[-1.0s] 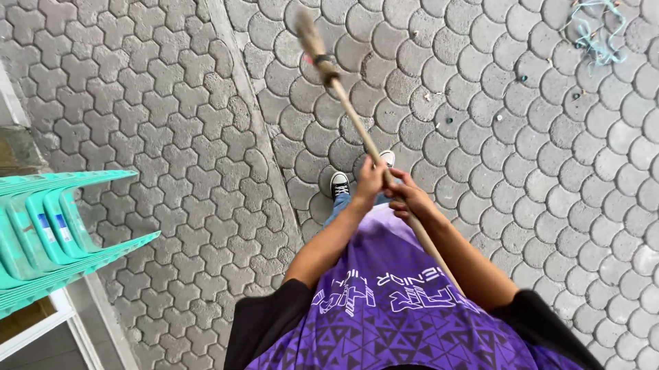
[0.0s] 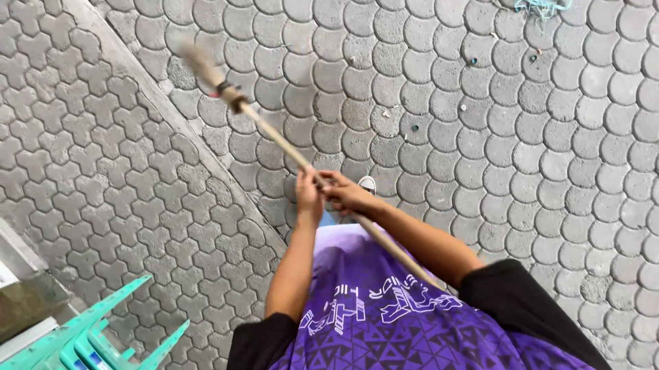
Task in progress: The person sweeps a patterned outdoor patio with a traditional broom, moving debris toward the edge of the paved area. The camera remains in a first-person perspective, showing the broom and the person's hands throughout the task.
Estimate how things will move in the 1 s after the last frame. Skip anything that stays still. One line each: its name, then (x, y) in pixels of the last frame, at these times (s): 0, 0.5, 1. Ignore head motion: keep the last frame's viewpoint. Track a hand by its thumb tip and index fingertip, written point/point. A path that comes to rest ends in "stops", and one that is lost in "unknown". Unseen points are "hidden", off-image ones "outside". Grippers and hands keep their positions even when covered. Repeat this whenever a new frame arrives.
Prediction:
long-handled stick broom: (297, 158) (365, 151) (265, 114)
left hand: (312, 166)/(310, 162) (379, 174)/(375, 166) (277, 125)/(273, 121)
right hand: (326, 188)/(321, 171) (370, 195)/(377, 179) (284, 147)/(285, 128)

